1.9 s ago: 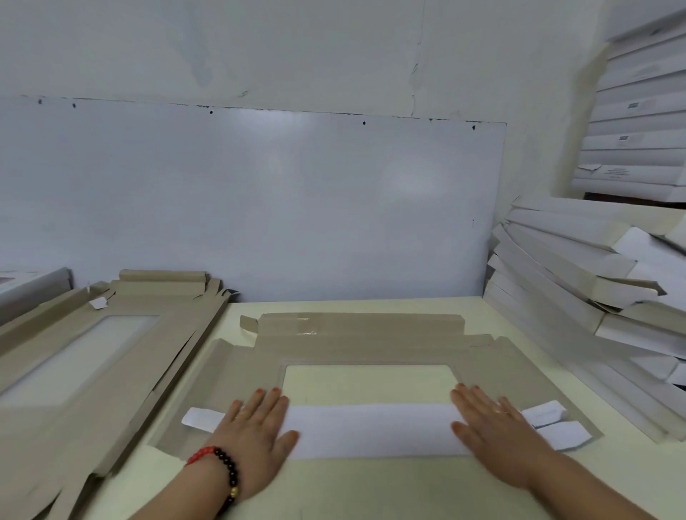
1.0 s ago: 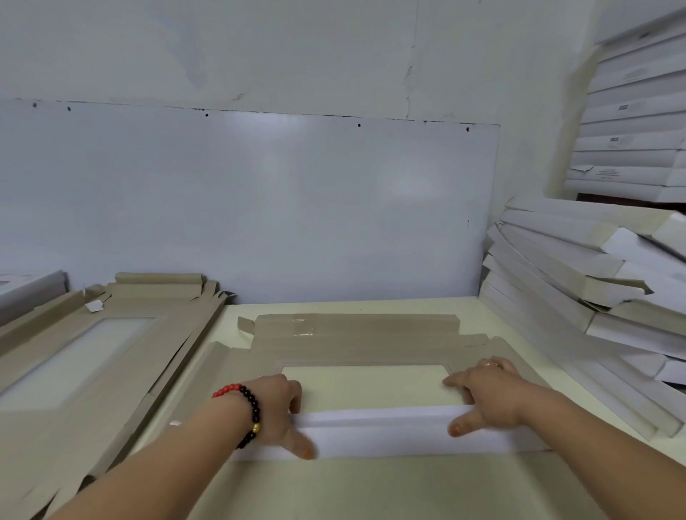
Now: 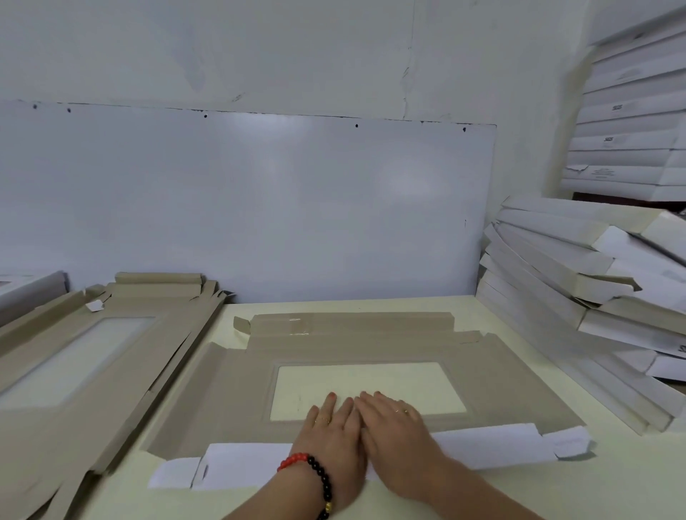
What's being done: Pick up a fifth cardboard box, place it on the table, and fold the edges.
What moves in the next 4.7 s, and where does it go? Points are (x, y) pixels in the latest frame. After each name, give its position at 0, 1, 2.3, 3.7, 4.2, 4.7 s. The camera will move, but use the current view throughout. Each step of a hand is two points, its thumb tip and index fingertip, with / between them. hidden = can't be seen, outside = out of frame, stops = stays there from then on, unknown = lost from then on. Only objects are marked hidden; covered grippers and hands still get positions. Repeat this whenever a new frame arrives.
flat cardboard box blank with window: (364, 391) (364, 393) (364, 388) (357, 387) (345, 389) (352, 388)
left hand: (360, 440)/(359, 395) (260, 436)/(251, 395) (344, 415)/(335, 387) (366, 497)/(355, 513) (244, 482)/(274, 480) (233, 457)/(274, 466)
right hand: (359, 439)/(353, 411) (503, 413)/(499, 386) (361, 424)/(355, 390) unknown

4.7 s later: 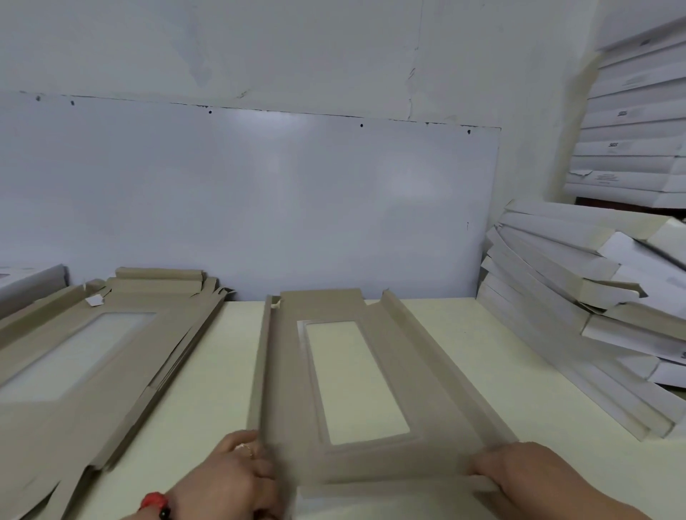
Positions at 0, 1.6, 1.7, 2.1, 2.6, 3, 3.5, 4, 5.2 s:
flat cardboard box blank with window: (354, 388) (361, 387) (359, 387) (357, 376) (372, 386) stops
right hand: (461, 475)/(445, 457) (514, 490)/(469, 463) (503, 506)/(462, 477) (396, 470)/(397, 477) (452, 436)/(454, 429) (454, 412)/(484, 416) (381, 411)/(378, 402) (361, 420)/(340, 385) (482, 392)/(494, 406)

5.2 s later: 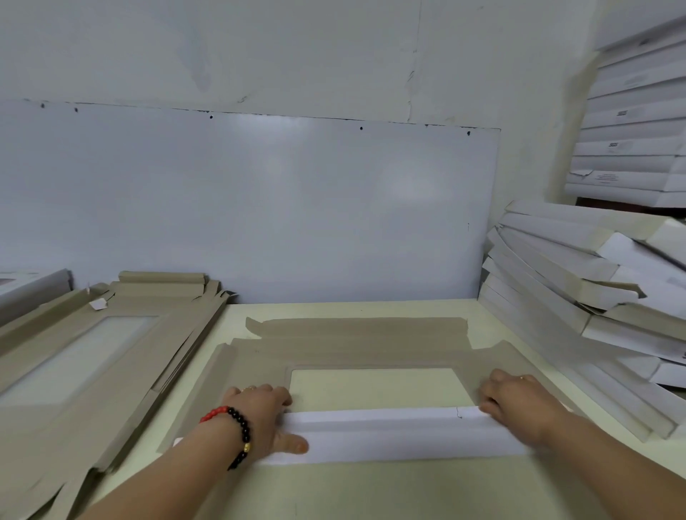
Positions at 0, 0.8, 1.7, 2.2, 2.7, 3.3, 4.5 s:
flat cardboard box blank with window: (375, 388) (366, 395) (367, 394) (367, 390) (368, 386) (369, 385) (385, 403)
left hand: (311, 438)/(291, 401) (355, 436)/(338, 402) (289, 447)/(283, 427) (281, 434)/(302, 428) (349, 411)/(337, 389) (246, 414)/(240, 382) outside
right hand: (483, 394)/(495, 408) (385, 467)/(388, 439) (471, 438)/(470, 411) (467, 434)/(450, 414) (357, 418)/(351, 389) (482, 409)/(476, 377) unknown

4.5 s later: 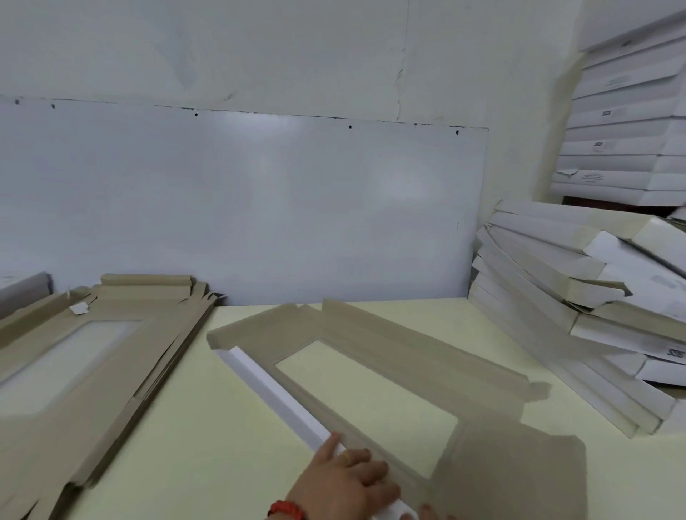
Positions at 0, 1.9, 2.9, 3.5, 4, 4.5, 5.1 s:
flat cardboard box blank with window: (375, 405) (361, 403) (356, 397) (357, 397) (358, 397) (358, 402) (363, 394)
left hand: outside outside (381, 491)/outside (372, 514)/(318, 417) (331, 497)/(347, 441) (331, 497)/(342, 473) (349, 489)/(355, 434)

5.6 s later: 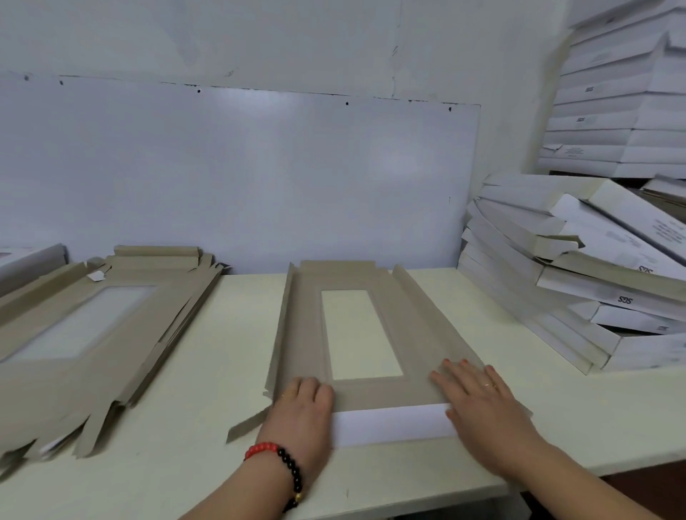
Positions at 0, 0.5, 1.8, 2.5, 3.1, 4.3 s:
flat cardboard box blank with window: (359, 338) (359, 334) (357, 332) (336, 332) (368, 338) (353, 321)
left hand: (309, 414)/(327, 388) (318, 413)/(337, 397) (328, 387)/(335, 367) (384, 442)/(384, 437) (291, 418)/(284, 433) (294, 366)/(312, 365)
right hand: (447, 405)/(430, 367) (422, 397)/(409, 393) (472, 368)/(454, 344) (394, 409)/(374, 383) (466, 352)/(452, 351) (459, 385)/(421, 369)

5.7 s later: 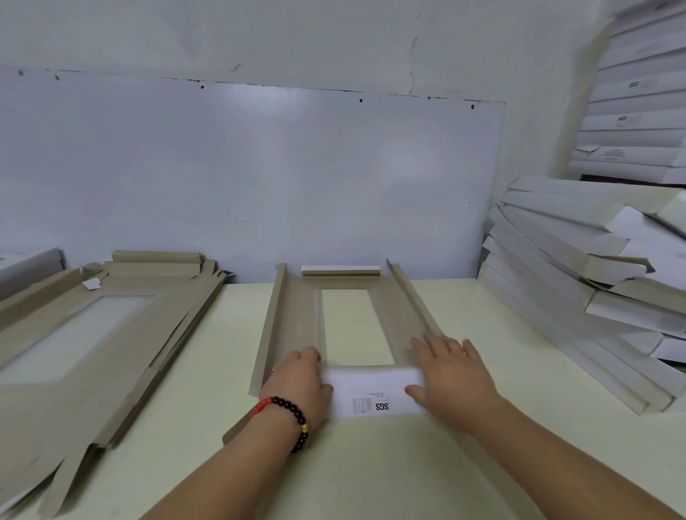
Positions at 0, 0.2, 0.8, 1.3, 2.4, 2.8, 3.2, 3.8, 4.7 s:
left hand: (323, 379)/(319, 358) (338, 386)/(341, 348) (363, 412)/(335, 371) (351, 399)/(305, 363) (353, 476)/(361, 447) (349, 418)/(353, 375) (355, 438)/(365, 406) (339, 449)/(315, 408) (361, 422)/(362, 379)
right hand: (407, 380)/(414, 335) (377, 406)/(375, 374) (378, 405)/(378, 368) (417, 388)/(432, 362) (434, 471)/(419, 464) (382, 436)/(370, 403) (368, 431)/(345, 393) (414, 431)/(412, 387) (375, 413)/(365, 374)

